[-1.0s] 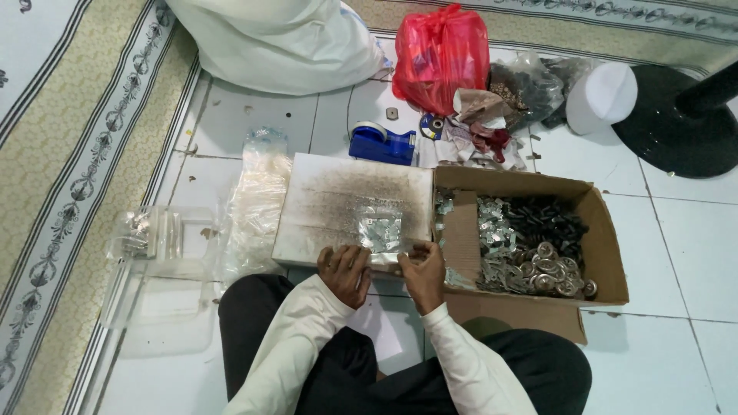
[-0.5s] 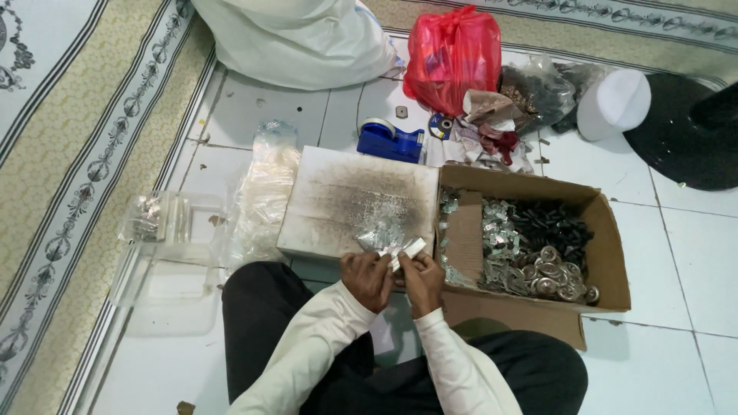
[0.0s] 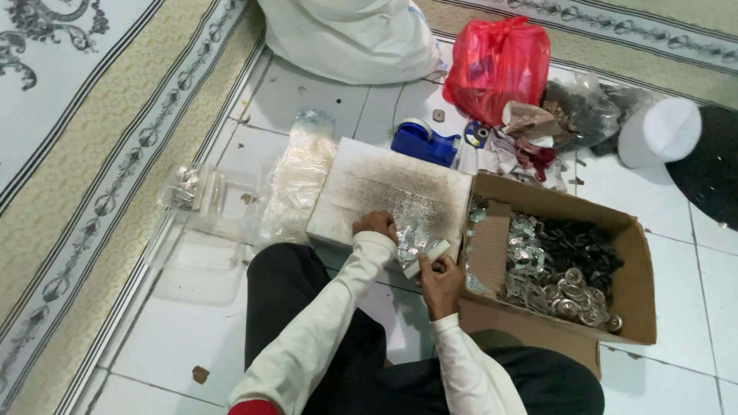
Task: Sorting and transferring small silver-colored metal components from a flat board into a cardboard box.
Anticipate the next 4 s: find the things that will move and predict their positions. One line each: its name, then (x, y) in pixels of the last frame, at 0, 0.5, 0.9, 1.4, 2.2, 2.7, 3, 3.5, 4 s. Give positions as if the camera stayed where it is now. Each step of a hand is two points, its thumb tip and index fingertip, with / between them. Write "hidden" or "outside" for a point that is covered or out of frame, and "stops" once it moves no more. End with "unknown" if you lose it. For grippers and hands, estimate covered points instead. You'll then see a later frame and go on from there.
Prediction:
small clear plastic bag of silver metal parts: (415, 241) (361, 231) (246, 205) (208, 185) (182, 183) stops
left hand: (395, 228)/(391, 225) (347, 221)/(344, 220) (238, 202)/(237, 201) (190, 186)/(180, 178) (362, 250)/(363, 235) (355, 246)/(360, 240) (375, 234)/(371, 225) (383, 232)/(365, 230) (469, 197)/(470, 194)
right hand: (423, 254)/(426, 262) (381, 241)/(386, 242) (268, 205)/(276, 202) (243, 198)/(262, 191) (411, 276)/(409, 250) (394, 277)/(395, 253) (402, 272)/(402, 242) (403, 257)/(409, 237) (476, 218)/(478, 211)

